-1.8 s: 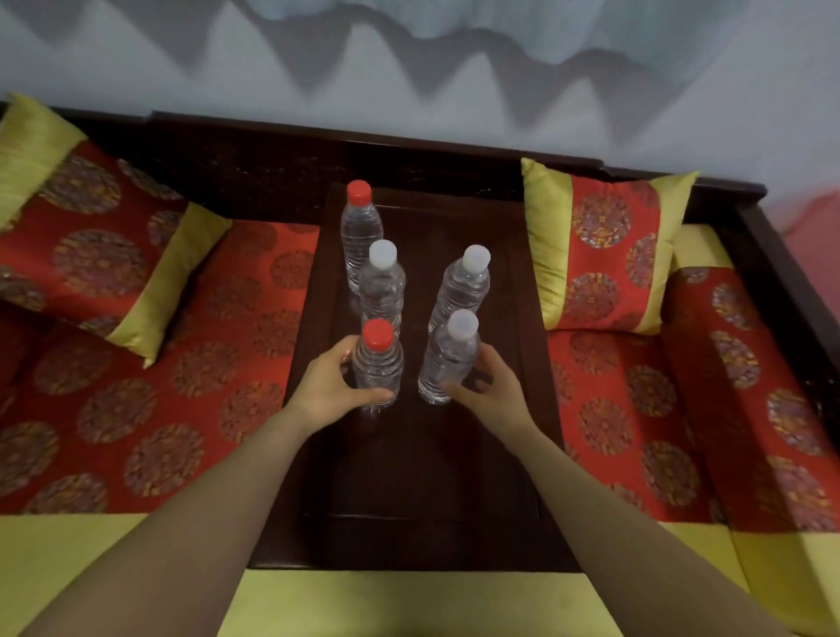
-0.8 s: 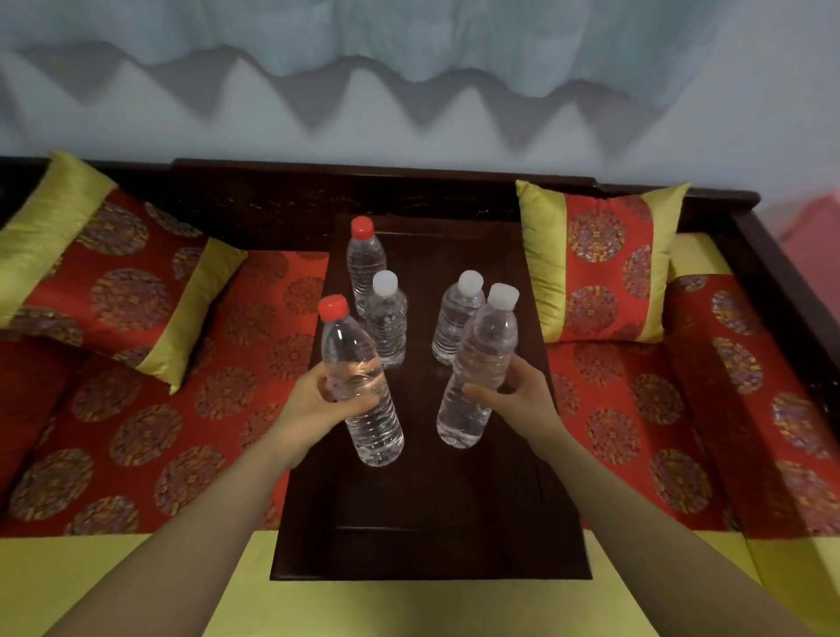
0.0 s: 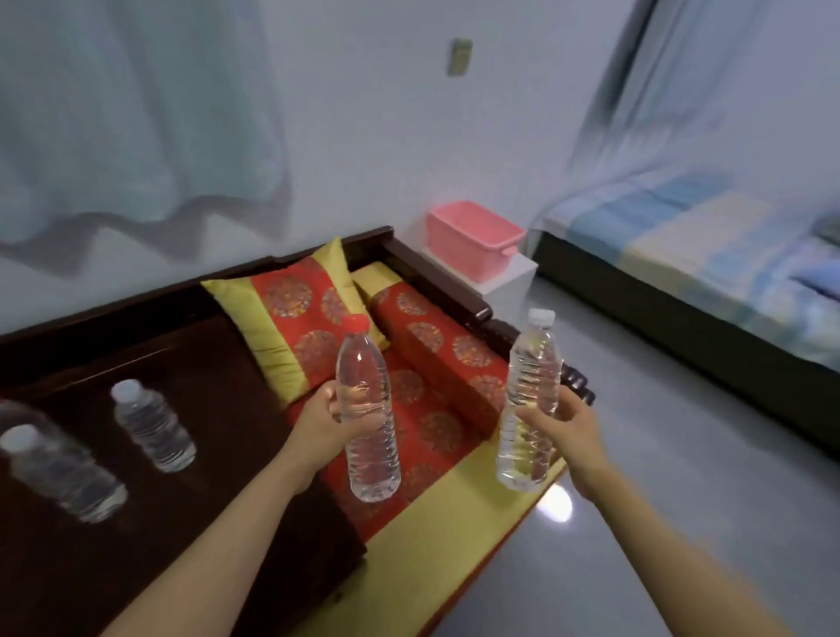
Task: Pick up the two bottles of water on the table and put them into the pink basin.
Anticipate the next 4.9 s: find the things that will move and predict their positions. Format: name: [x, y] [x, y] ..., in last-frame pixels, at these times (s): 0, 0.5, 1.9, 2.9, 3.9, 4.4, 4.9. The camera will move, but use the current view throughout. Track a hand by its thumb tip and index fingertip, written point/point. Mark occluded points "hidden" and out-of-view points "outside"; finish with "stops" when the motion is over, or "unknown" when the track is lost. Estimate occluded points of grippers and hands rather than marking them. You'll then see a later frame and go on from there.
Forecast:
red-capped water bottle: [366, 410] [625, 349] [583, 219] [467, 201] [453, 218] [461, 201] [462, 204]
white-capped water bottle: [530, 402] [801, 366] [633, 197] [480, 199] [463, 215] [470, 200] [469, 203]
left hand: [381, 424]/[365, 396] [639, 363]/[620, 338] [589, 229]/[572, 220] [476, 207]/[461, 203] [462, 223]/[447, 217] [461, 203]/[453, 195] [464, 206]/[455, 198]
right hand: [515, 413]/[525, 391] [774, 375]/[786, 356] [629, 208]/[624, 199] [482, 207]/[479, 201] [460, 222]/[463, 215] [469, 197]/[464, 192] [467, 200]/[463, 196]

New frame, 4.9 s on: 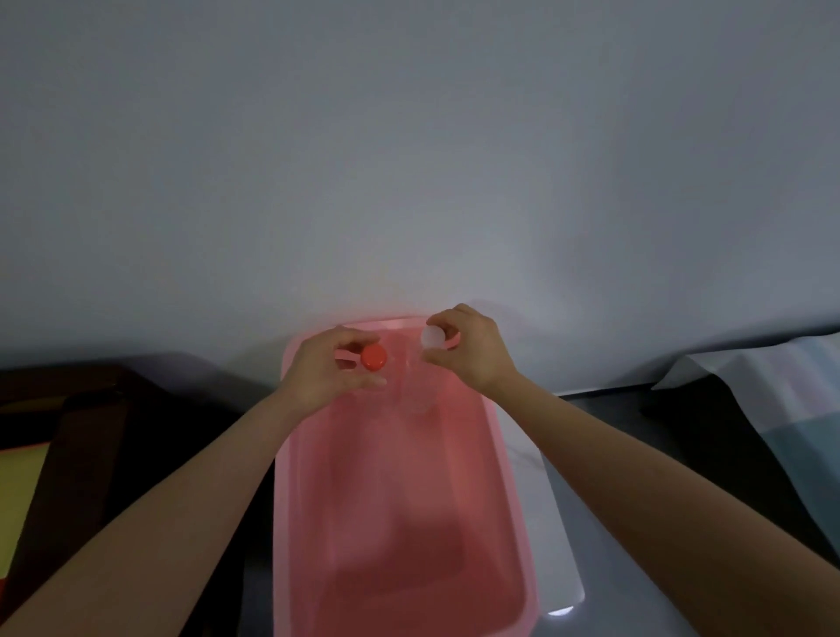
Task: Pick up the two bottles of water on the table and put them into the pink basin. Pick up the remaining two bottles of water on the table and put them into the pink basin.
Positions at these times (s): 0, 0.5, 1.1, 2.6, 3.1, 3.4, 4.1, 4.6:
left hand: [385, 385]/[381, 339] [402, 369]/[395, 336] [399, 369]/[392, 336] unknown
right hand: [422, 356]/[428, 329] [445, 350]/[435, 324] [441, 352]/[440, 325] unknown

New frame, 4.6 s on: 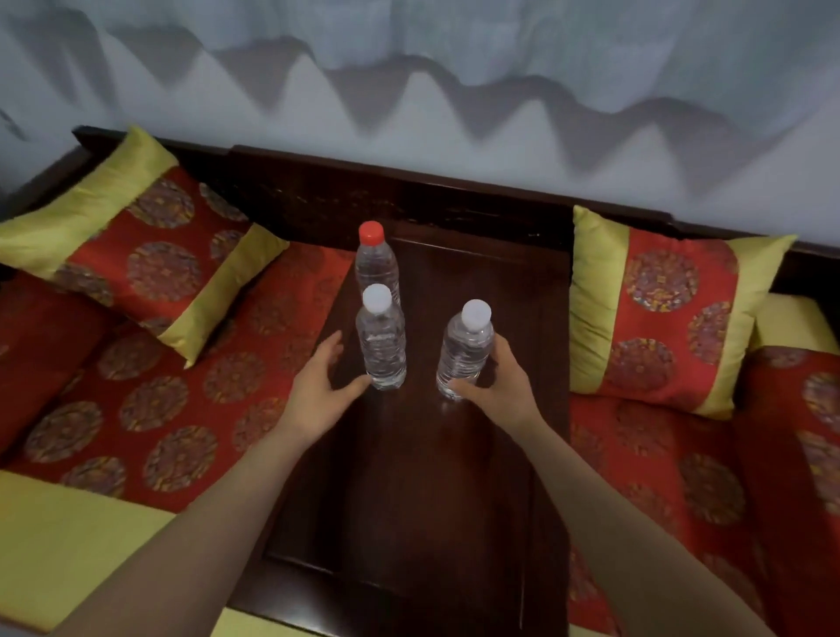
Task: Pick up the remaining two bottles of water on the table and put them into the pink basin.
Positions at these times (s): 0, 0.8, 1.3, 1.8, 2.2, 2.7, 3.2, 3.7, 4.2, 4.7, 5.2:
white-capped water bottle: [382, 339] [381, 339] [380, 345] [468, 389] outside hidden hidden outside outside outside outside
white-capped water bottle: [463, 351] [464, 349] [511, 365] [714, 480] outside hidden hidden hidden outside outside outside
left hand: [371, 380]/[340, 334] [396, 371]/[385, 333] [397, 368]/[390, 344] [494, 429]/[484, 391] outside unknown
right hand: [447, 386]/[474, 336] [445, 371]/[470, 331] [495, 373]/[511, 344] [680, 485]/[713, 443] outside unknown

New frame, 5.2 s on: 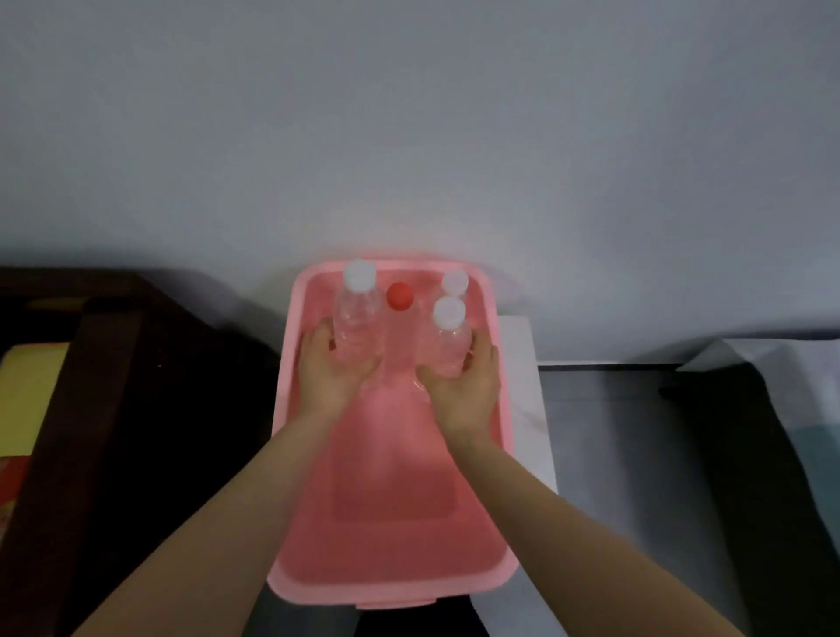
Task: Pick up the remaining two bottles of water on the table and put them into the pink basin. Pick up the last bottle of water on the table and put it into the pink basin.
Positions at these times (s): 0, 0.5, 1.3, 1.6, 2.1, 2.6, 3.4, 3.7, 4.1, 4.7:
white-capped water bottle: [358, 319] [356, 334] [347, 314] [349, 312] [351, 315] [346, 314] [345, 312] [334, 319] hidden hidden
white-capped water bottle: [445, 344] [439, 353] [436, 359] [435, 362] [447, 353] [443, 358] [445, 360] [451, 372] [451, 372] hidden
left hand: [387, 351]/[358, 334] [377, 359]/[360, 335] [370, 312]/[336, 274] [357, 306]/[343, 262] [351, 309]/[353, 287] [352, 310]/[350, 279] [343, 303]/[342, 272] [300, 283]/[280, 232] unknown
right hand: [415, 369]/[456, 331] [412, 370]/[455, 341] [417, 366]/[439, 317] [431, 364]/[434, 341] [452, 351]/[449, 327] [447, 356]/[443, 326] [454, 367]/[451, 324] [467, 337]/[474, 281] outside unknown

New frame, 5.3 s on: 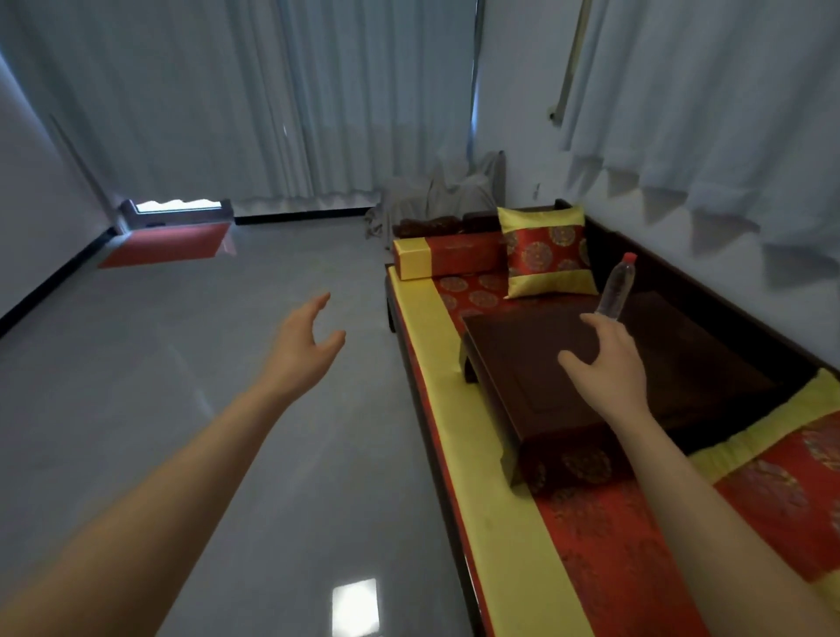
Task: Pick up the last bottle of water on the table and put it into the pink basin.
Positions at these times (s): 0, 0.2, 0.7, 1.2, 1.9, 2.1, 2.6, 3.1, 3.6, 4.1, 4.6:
red-capped water bottle: [616, 290] [616, 290] [616, 290] [616, 290] [619, 292] [616, 288] [616, 282] [595, 280] [559, 297] [510, 520] outside
left hand: [341, 332]/[325, 293] [350, 276]/[338, 246] [413, 207]/[413, 189] [541, 228]/[551, 214] [625, 274]/[635, 265] [624, 268]/[632, 259] [622, 242]/[632, 239] [593, 244]/[608, 235] [542, 250]/[567, 241] [465, 424]/[507, 416] unknown
right hand: [562, 349]/[583, 314] [513, 299]/[533, 271] [517, 255]/[549, 246] [594, 279]/[627, 281] [618, 305]/[647, 308] [607, 307]/[640, 311] [591, 282]/[617, 280] [567, 281]/[591, 272] [515, 299]/[544, 293] [422, 487]/[462, 533] outside

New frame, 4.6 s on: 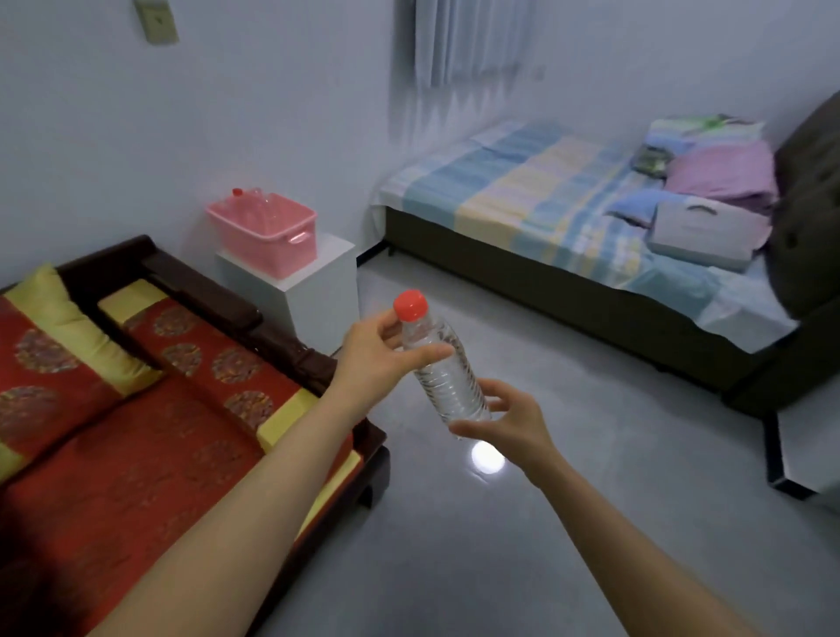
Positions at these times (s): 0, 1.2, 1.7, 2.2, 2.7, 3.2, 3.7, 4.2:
red-capped water bottle: [441, 364] [384, 160] [293, 163] [258, 205] stops
left hand: [451, 351]/[430, 319] [395, 141]/[382, 134] [301, 141]/[286, 137] [266, 179]/[251, 176] [265, 204]/[251, 197] [265, 198]/[253, 194] [257, 202]/[249, 193] [255, 198]/[249, 189]
right hand: [450, 427]/[465, 383] [398, 188]/[393, 175] [308, 184]/[304, 175] [272, 217]/[273, 212] [272, 233]/[271, 234] [282, 229]/[273, 236] [276, 225]/[269, 228] [264, 231]/[268, 233]

